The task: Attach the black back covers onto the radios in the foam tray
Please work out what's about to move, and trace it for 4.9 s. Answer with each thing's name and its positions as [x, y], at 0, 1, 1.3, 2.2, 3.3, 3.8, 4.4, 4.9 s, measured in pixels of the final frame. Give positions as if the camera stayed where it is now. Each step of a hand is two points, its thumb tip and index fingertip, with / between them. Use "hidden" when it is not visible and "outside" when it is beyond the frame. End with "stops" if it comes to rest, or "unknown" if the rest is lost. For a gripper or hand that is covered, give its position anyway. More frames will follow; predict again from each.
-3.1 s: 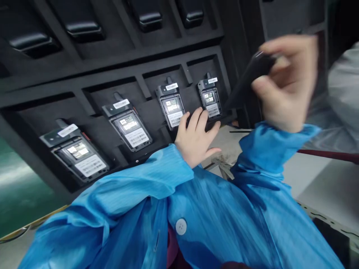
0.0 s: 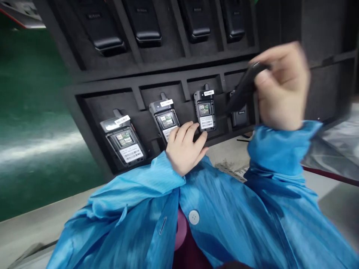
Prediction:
left hand: [206, 146]/[206, 132] [204, 145]/[207, 134] [203, 145]/[205, 134] [202, 145]/[204, 135] [208, 145]/[209, 129] [162, 148]/[148, 126] [170, 145]/[157, 120] [169, 145]/[159, 122]

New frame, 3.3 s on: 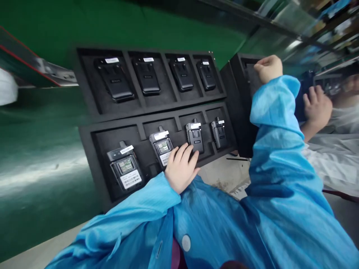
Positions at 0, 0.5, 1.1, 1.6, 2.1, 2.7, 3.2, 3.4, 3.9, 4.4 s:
two-compartment black foam tray: [251, 78] [251, 78] [251, 78] [251, 78] [251, 78] [251, 78] [271, 106] [269, 106] outside outside
left hand: [199, 166]/[199, 153] [161, 172]/[150, 154] [167, 168]/[157, 149] [166, 168]/[158, 150] [167, 168]/[157, 153] [166, 169]/[159, 149] [163, 198]/[163, 176] [162, 213]/[171, 193] outside/[271, 56] [315, 212]/[303, 186]

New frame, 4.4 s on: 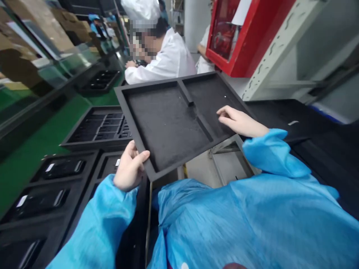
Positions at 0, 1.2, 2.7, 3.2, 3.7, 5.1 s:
two-compartment black foam tray: [185, 120] [272, 121] [278, 113] [290, 119] hidden hidden
left hand: [152, 151]/[147, 142] [179, 148]/[178, 141] [148, 165]/[152, 156] unknown
right hand: [219, 120]/[217, 116] [274, 132]/[278, 128] [303, 100]/[315, 99] [280, 131]/[296, 127] [206, 117]/[206, 106] unknown

